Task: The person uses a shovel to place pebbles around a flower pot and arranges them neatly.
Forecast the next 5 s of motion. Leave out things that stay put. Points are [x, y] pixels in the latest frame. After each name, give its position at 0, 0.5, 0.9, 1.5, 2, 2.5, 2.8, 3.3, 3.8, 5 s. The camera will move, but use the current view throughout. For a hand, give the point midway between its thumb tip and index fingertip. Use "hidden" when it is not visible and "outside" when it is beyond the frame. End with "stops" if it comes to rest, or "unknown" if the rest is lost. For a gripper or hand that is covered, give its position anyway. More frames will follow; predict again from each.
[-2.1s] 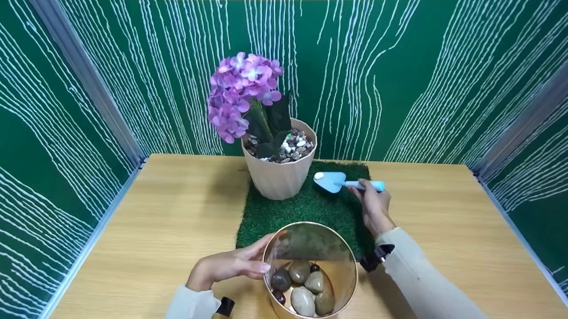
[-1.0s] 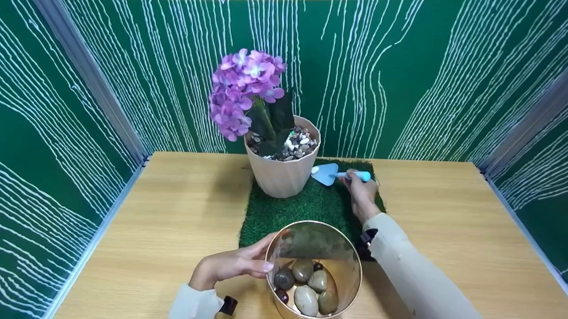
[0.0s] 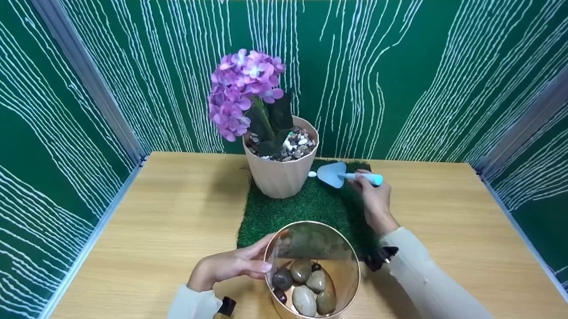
light blue garden shovel: [343, 175] [352, 185] [360, 190] [366, 198] [363, 208] [345, 231] [333, 248] [313, 264] [300, 275] [302, 288]
right hand: [370, 171] [385, 178] [394, 184] [406, 191] [408, 200] [380, 218] [355, 241] [325, 263] [310, 278] [317, 289]

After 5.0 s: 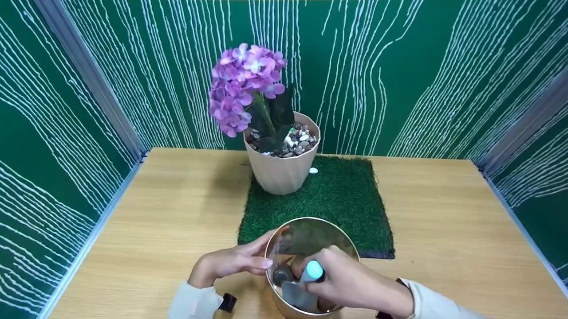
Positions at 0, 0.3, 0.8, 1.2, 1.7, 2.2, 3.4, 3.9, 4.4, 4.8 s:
light blue garden shovel: [304, 284] [308, 286] [315, 277] [321, 272] [326, 270] [329, 267] [339, 247] [352, 217] [363, 193] [360, 184]
glossy dark red pebble: hidden hidden [297, 305] [299, 304] [301, 303] [301, 302] [306, 272] [317, 234] [327, 200] [327, 185]
right hand: [318, 285] [315, 287] [330, 261] [340, 251] [351, 242] [355, 238] [370, 218] [388, 193] [398, 175] [397, 172]

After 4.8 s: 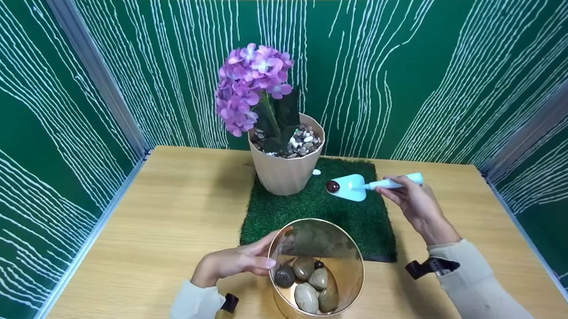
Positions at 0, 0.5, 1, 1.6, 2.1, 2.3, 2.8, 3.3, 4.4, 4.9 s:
light blue garden shovel: [364, 186] [352, 186] [350, 186] [343, 184] [345, 184] [349, 183] [360, 185] [365, 199] [329, 243] [306, 259]
glossy dark red pebble: [332, 186] [324, 183] [323, 182] [311, 188] stops
right hand: [401, 175] [387, 179] [381, 181] [371, 179] [373, 180] [380, 178] [398, 178] [409, 188] [345, 239] [317, 261]

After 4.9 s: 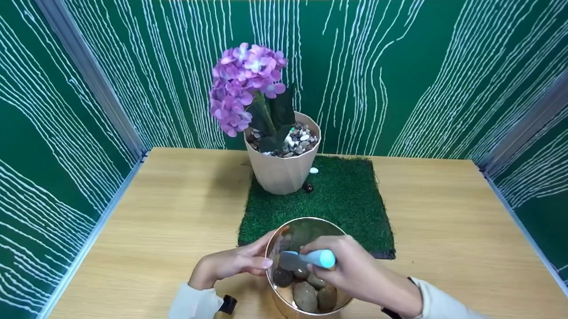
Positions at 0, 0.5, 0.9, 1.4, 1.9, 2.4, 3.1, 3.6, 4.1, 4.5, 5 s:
light blue garden shovel: [304, 258] [299, 259] [296, 265] [299, 269] [304, 268] [308, 265] [302, 278] [308, 283] stops
round dark gray pebble: [282, 276] [282, 276] [284, 284] [285, 290] [288, 294] [289, 296] [294, 304] stops
right hand: [315, 260] [309, 264] [305, 271] [308, 271] [314, 267] [317, 265] [310, 277] [315, 282] [327, 287] [321, 285] [318, 279]

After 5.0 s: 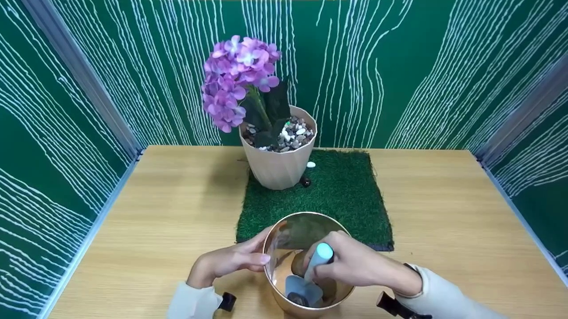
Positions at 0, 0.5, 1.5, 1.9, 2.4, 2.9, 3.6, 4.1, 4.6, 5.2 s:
light blue garden shovel: [309, 276] [311, 274] [323, 269] [327, 266] [329, 264] [334, 260] [345, 235] [356, 213] [365, 192] [358, 183]
round dark gray pebble: [297, 300] [299, 298] [302, 294] [303, 293] [304, 291] [306, 287] [317, 253] [327, 226] [336, 200] [332, 184]
right hand: [317, 273] [322, 265] [345, 245] [351, 241] [356, 238] [361, 235] [378, 210] [392, 190] [401, 171] [393, 169]

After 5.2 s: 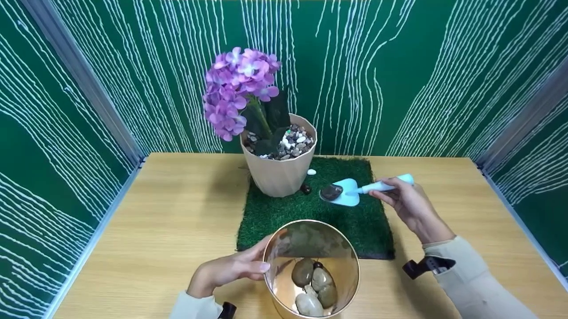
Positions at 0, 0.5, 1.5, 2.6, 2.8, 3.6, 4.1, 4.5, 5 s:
light blue garden shovel: [358, 191] [348, 187] [341, 182] [357, 178] [362, 182] [369, 194] [365, 212] [350, 231] [339, 243]
round dark gray pebble: [331, 192] [325, 186] [315, 183] stops
right hand: [393, 177] [379, 178] [365, 175] [389, 175] [397, 176] [411, 186] [409, 201] [389, 217] [368, 232]

